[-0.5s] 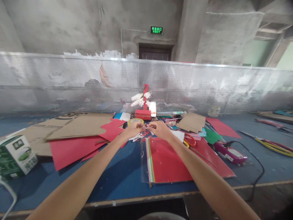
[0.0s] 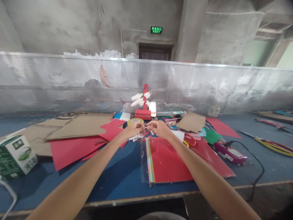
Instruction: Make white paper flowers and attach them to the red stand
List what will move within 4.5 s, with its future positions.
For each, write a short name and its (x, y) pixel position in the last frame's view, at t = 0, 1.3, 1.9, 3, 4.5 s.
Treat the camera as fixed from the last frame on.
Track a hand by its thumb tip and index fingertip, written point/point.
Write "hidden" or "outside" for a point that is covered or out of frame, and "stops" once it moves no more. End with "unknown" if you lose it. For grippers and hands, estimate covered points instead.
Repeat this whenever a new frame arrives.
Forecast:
white paper sheet: (179, 136) (179, 136) (179, 136) (168, 134) (146, 123)
left hand: (147, 128)/(144, 130) (144, 125)/(142, 128) (138, 127)/(137, 128) (136, 127)/(135, 126) (147, 123)/(150, 120)
right hand: (148, 127)/(148, 129) (148, 124)/(150, 130) (151, 121)/(152, 129) (169, 132)/(166, 128) (149, 124)/(151, 122)

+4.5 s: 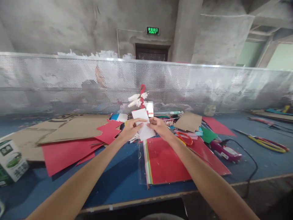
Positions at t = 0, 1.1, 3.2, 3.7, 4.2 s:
white paper sheet: (143, 124) (135, 123) (132, 123) (132, 118) (132, 119)
left hand: (144, 124)/(147, 120) (141, 125)/(144, 121) stops
right hand: (146, 125)/(148, 123) (174, 141)/(176, 135) (161, 119)/(158, 113) (151, 117)/(149, 110) (157, 116)/(157, 113)

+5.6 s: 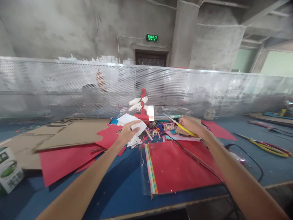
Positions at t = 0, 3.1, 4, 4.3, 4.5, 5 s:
white paper sheet: (132, 124) (143, 126) (151, 145) (147, 134) (147, 132) (140, 127)
yellow-handled scissors: hidden (177, 127) (178, 124) (172, 122) (162, 127) (154, 130)
left hand: (140, 127)/(141, 121) (156, 136)/(153, 124) (158, 142)/(160, 143) (153, 133)/(155, 131) (152, 133)/(153, 129) (150, 130)/(151, 126)

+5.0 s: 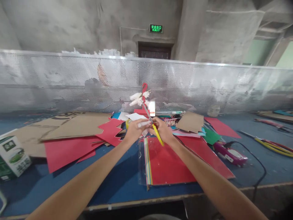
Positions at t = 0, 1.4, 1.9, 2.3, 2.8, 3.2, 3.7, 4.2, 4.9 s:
white paper sheet: (140, 121) (129, 114) (133, 116) (133, 116) (133, 116) (133, 116) (137, 114) (137, 120) (138, 124)
yellow-handled scissors: (153, 125) (165, 127) (162, 127) (160, 128) (160, 127) (161, 127) (166, 126) (166, 129) (165, 130)
left hand: (149, 125)/(150, 121) (139, 118)/(135, 109) (142, 119)/(140, 110) (143, 119)/(140, 110) (143, 119)/(140, 110) (141, 119)/(140, 110) (129, 111)/(128, 105) (133, 121)/(134, 117) (137, 121)/(138, 120)
right hand: (149, 130)/(149, 125) (162, 130)/(166, 131) (157, 131)/(160, 132) (157, 132)/(158, 132) (156, 131)/(158, 132) (157, 131)/(160, 132) (162, 130)/(162, 129) (164, 134)/(163, 132) (163, 135)/(161, 131)

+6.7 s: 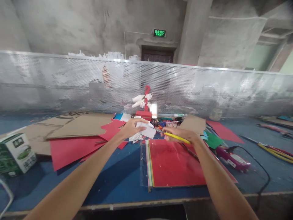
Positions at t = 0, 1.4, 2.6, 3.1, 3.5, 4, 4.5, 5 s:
left hand: (147, 128)/(149, 124) (142, 125)/(144, 122) (147, 127)/(148, 124) (141, 124)/(145, 122) (142, 126)/(144, 123) (145, 128)/(146, 124) (148, 130)/(149, 126) (148, 131)/(150, 127)

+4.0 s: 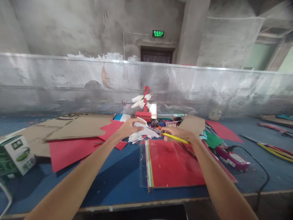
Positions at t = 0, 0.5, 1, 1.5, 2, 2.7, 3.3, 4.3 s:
white paper sheet: (145, 130) (146, 130) (146, 131) (146, 131) (148, 134) (147, 134) (145, 132) (149, 145)
yellow-handled scissors: (164, 134) (163, 135) (163, 136) (163, 136) (164, 136) (164, 136) (170, 134) (181, 144)
left hand: (145, 128)/(146, 125) (147, 131)/(149, 127) (148, 131)/(149, 128) (148, 131)/(149, 128) (145, 133)/(149, 129) (145, 134)/(149, 128) (141, 131)/(146, 124) (147, 134)/(153, 132)
right hand: (163, 139)/(161, 137) (162, 141)/(160, 138) (161, 141)/(163, 139) (161, 141)/(162, 139) (162, 141)/(163, 140) (162, 142)/(164, 141) (168, 139)/(167, 137) (173, 130)/(177, 133)

